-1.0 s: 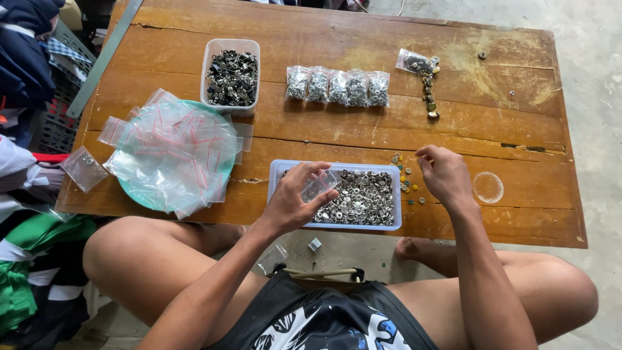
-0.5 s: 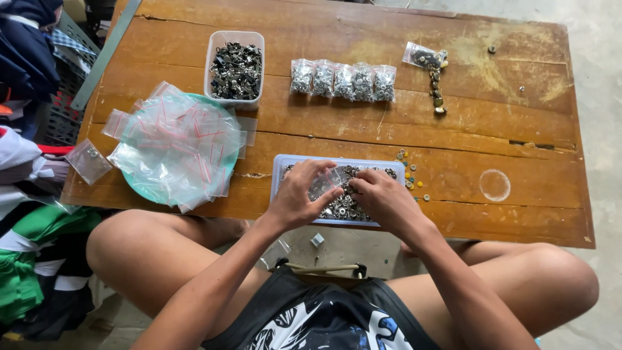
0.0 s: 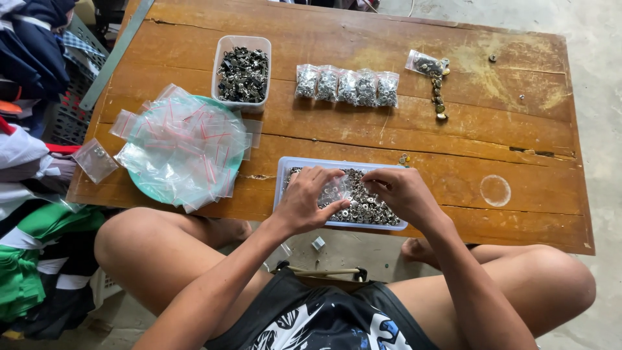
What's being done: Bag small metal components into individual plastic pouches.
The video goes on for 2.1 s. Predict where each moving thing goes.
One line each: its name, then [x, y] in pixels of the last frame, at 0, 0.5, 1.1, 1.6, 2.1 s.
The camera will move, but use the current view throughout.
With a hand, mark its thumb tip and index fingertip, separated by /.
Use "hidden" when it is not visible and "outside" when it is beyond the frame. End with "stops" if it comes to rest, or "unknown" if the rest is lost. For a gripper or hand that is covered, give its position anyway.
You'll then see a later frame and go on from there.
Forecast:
right hand: [368, 186]/[359, 180] [363, 187]/[354, 172] [360, 203]/[352, 189] [360, 196]/[353, 193] [357, 196]/[349, 183]

